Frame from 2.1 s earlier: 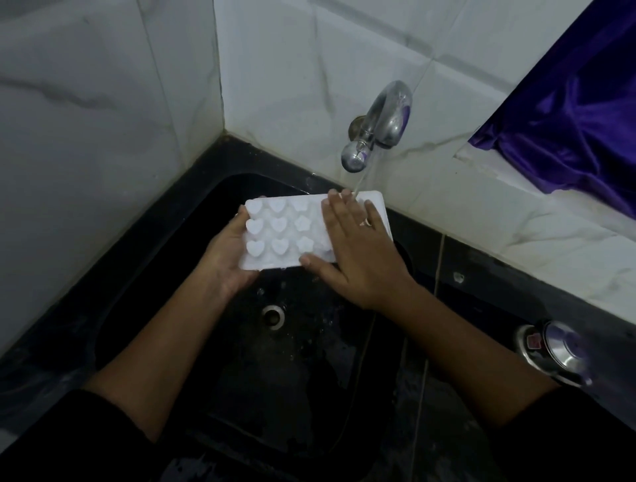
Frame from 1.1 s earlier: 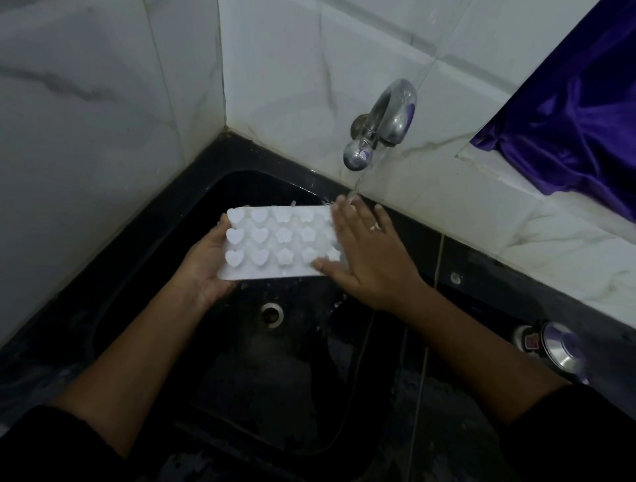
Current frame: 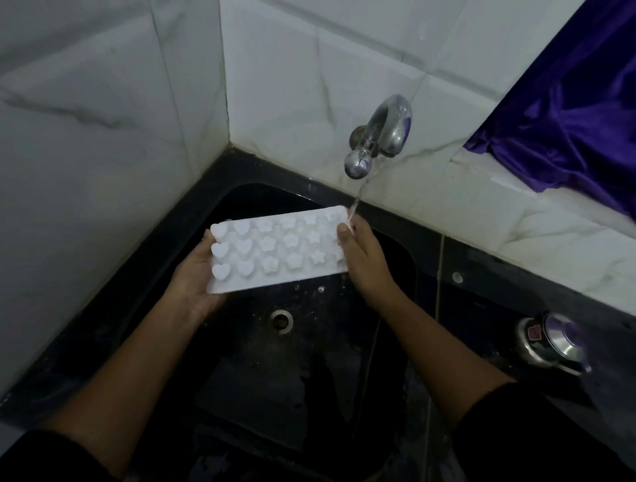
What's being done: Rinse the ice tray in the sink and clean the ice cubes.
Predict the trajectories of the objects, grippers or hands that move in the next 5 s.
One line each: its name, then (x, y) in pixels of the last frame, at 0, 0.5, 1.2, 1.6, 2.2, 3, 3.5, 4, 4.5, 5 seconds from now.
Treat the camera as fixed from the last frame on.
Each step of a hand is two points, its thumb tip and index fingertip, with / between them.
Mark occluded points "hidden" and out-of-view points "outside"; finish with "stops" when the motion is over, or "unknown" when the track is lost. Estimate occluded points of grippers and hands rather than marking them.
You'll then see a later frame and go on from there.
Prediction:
white plastic ice tray: (280, 249) (276, 253) (284, 244) (313, 253) (338, 275) (353, 273) (346, 266) (330, 288) (336, 276) (331, 292)
left hand: (222, 224)/(246, 230) (213, 218)/(239, 226) (231, 215)/(252, 227) (264, 217)/(276, 214) (314, 242)/(312, 249) (321, 278)/(337, 267) (316, 268)/(316, 268) (327, 222)/(330, 229) (324, 227)/(327, 238) (325, 217)/(336, 226)
right hand: (342, 226)/(339, 216) (343, 236)/(332, 244) (351, 215)/(342, 238) (361, 254)/(351, 262) (359, 274)/(346, 278) (377, 254)/(373, 262) (370, 245)/(366, 256) (355, 263)/(350, 274) (361, 251)/(357, 262) (348, 268)/(347, 277)

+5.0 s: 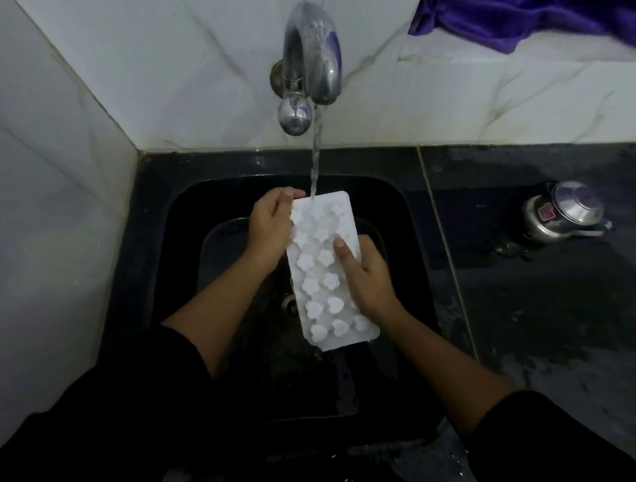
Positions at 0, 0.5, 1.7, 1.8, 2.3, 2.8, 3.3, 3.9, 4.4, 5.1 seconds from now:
white plastic ice tray: (330, 270) (330, 264) (318, 262) (322, 261) (280, 238) (267, 242) (300, 250) (301, 229) (306, 229) (295, 240)
left hand: (287, 192)/(303, 197) (292, 202)/(286, 233) (265, 206)/(276, 232) (268, 206)/(281, 231) (206, 214)/(220, 224) (192, 235)/(238, 234) (255, 226)/(285, 218) (275, 200)/(301, 208) (289, 196)/(315, 204) (238, 201)/(274, 200)
right hand: (337, 240)/(339, 247) (324, 230)/(336, 232) (289, 210)/(296, 223) (279, 205)/(305, 224) (330, 197)/(327, 218) (322, 189)/(327, 218) (314, 206)/(336, 211) (286, 214)/(306, 207) (292, 216)/(311, 206) (327, 182)/(325, 202)

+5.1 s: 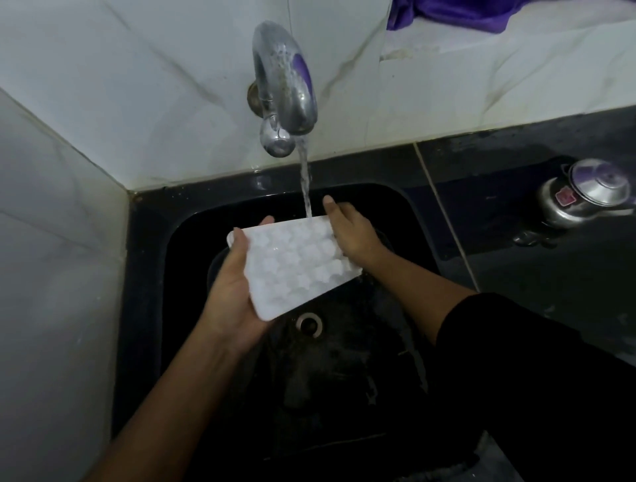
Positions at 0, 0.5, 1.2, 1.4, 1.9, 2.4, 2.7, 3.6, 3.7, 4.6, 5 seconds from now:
white plastic ice tray: (298, 263) (300, 241) (297, 234) (259, 230) (293, 245) (290, 259) (241, 241) (317, 250) (294, 253) (282, 279) (282, 301)
left hand: (232, 235)/(270, 226) (232, 240)/(258, 247) (170, 219)/(216, 213) (123, 218)/(171, 207) (205, 257)/(259, 283) (168, 264)/(226, 285) (114, 252)/(170, 249) (239, 285)/(264, 291) (217, 287)/(233, 281) (216, 325)/(210, 310) (206, 344)/(198, 326)
right hand: (324, 197)/(325, 217) (340, 186)/(335, 200) (362, 238)/(350, 241) (326, 239)/(320, 236) (350, 206)/(354, 204) (347, 232)/(356, 251) (322, 230)/(316, 225) (378, 203)/(370, 208) (368, 222)/(357, 221) (287, 136)/(284, 154) (346, 250)/(345, 261)

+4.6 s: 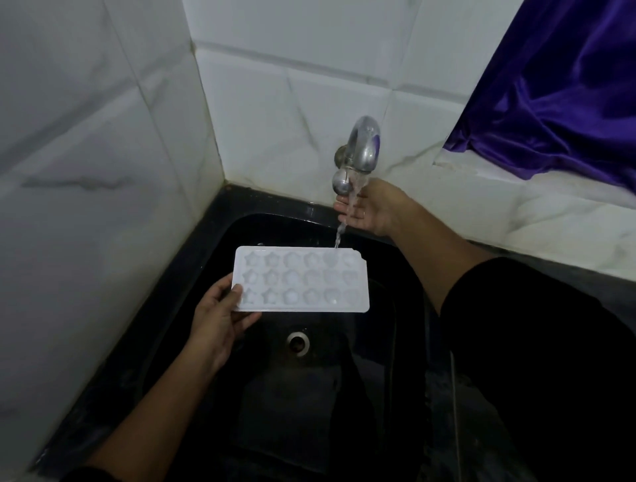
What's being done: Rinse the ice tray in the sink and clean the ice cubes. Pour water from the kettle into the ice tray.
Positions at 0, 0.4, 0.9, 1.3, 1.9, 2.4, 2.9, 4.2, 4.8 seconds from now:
white plastic ice tray: (300, 279) (294, 283) (314, 268) (316, 291) (311, 329) (312, 332) (310, 358) (548, 411) (551, 426)
left hand: (239, 287)/(240, 275) (232, 289)/(234, 273) (261, 264)/(270, 253) (260, 271)/(274, 282) (255, 319)/(268, 320) (230, 338)/(247, 321) (218, 382)/(238, 348) (521, 441)/(511, 403) (522, 454)/(491, 410)
right hand: (350, 182)/(343, 194) (357, 268)/(353, 283) (389, 241)/(379, 259) (376, 267)/(378, 273) (358, 318)/(355, 335) (379, 323)/(380, 324) (385, 375)/(393, 369) outside (633, 379)/(624, 372)

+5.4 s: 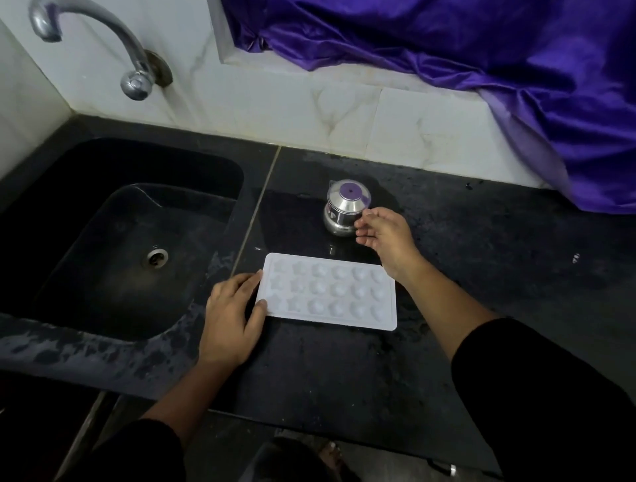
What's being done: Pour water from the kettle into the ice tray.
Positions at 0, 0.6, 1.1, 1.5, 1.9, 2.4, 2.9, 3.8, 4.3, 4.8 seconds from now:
small steel kettle with lid: (346, 208) (436, 252) (449, 284) (446, 282) (451, 279) (450, 256) (420, 269) (425, 252) (396, 260) (417, 251)
left hand: (261, 299)/(257, 273) (265, 300)/(263, 274) (296, 320)/(264, 271) stops
right hand: (365, 216)/(360, 222) (474, 246)/(485, 265) (473, 255)/(485, 286) (463, 248)/(481, 279) (474, 247)/(485, 279) (482, 230)/(476, 249) (431, 235)/(454, 264) (448, 220)/(451, 246) (400, 227)/(424, 250) (442, 219)/(442, 242)

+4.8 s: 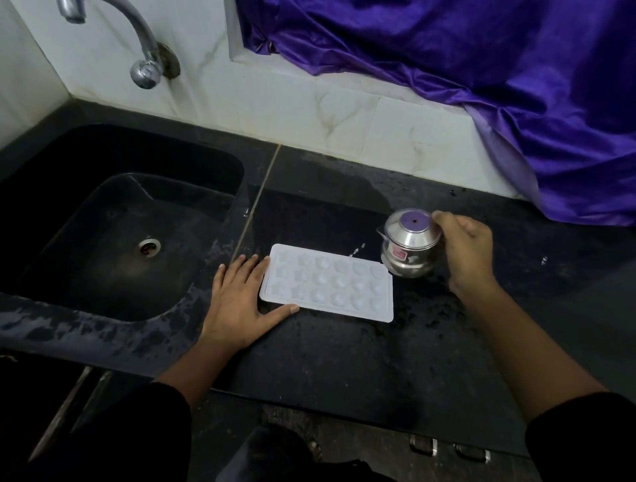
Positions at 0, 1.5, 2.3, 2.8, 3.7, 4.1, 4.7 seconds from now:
small steel kettle with lid: (410, 242) (378, 221) (363, 233) (342, 221) (345, 209) (328, 233) (337, 242)
right hand: (434, 213)/(434, 233) (401, 189)/(403, 207) (372, 202)/(387, 224) (350, 188)/(365, 210) (365, 177)/(368, 195) (331, 200)/(354, 219) (344, 207)/(365, 231)

